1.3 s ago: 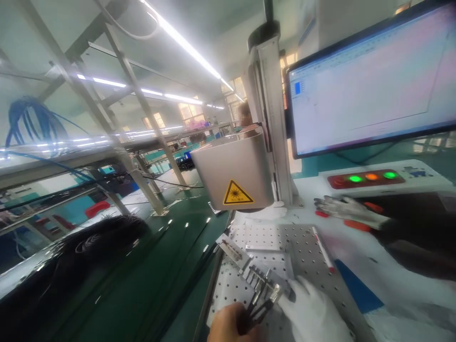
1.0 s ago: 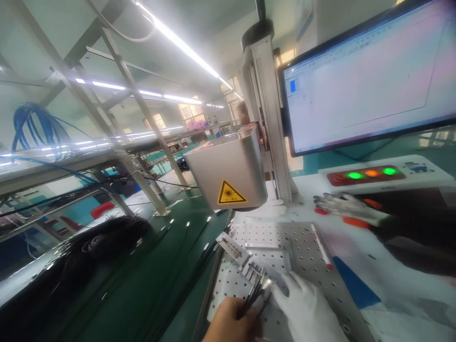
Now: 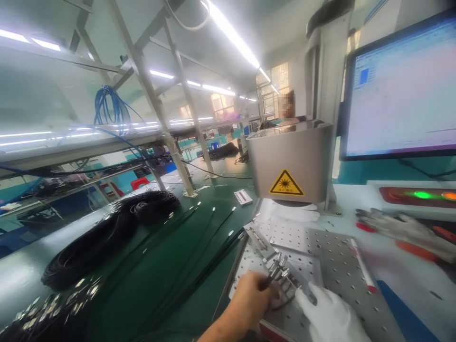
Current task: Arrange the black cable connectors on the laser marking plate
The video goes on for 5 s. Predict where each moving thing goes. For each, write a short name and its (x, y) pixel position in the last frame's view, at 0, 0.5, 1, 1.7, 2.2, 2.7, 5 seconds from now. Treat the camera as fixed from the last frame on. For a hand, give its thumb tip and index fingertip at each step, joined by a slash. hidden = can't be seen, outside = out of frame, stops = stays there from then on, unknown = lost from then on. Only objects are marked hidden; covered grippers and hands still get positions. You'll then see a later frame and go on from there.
left hand: (276, 289)/(273, 299) (280, 294)/(273, 295) (284, 299)/(279, 298) (273, 286)/(266, 291) (271, 281)/(267, 291) (271, 291)/(270, 301) (263, 277)/(264, 277)

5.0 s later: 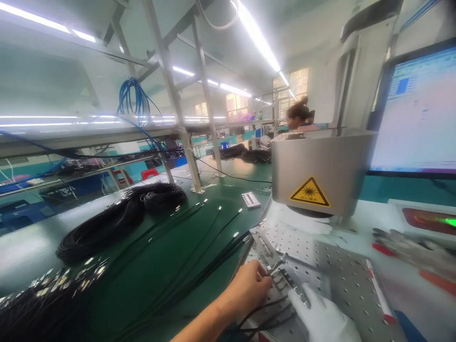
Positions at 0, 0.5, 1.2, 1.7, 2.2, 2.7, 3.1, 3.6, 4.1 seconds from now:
left hand: (268, 283)/(268, 283) (278, 291)/(270, 288) (278, 295)/(273, 295) (271, 274)/(270, 279) (273, 281)/(264, 282) (270, 286)/(265, 286) (272, 289)/(267, 290) (257, 279)/(262, 281) (253, 282)/(257, 284)

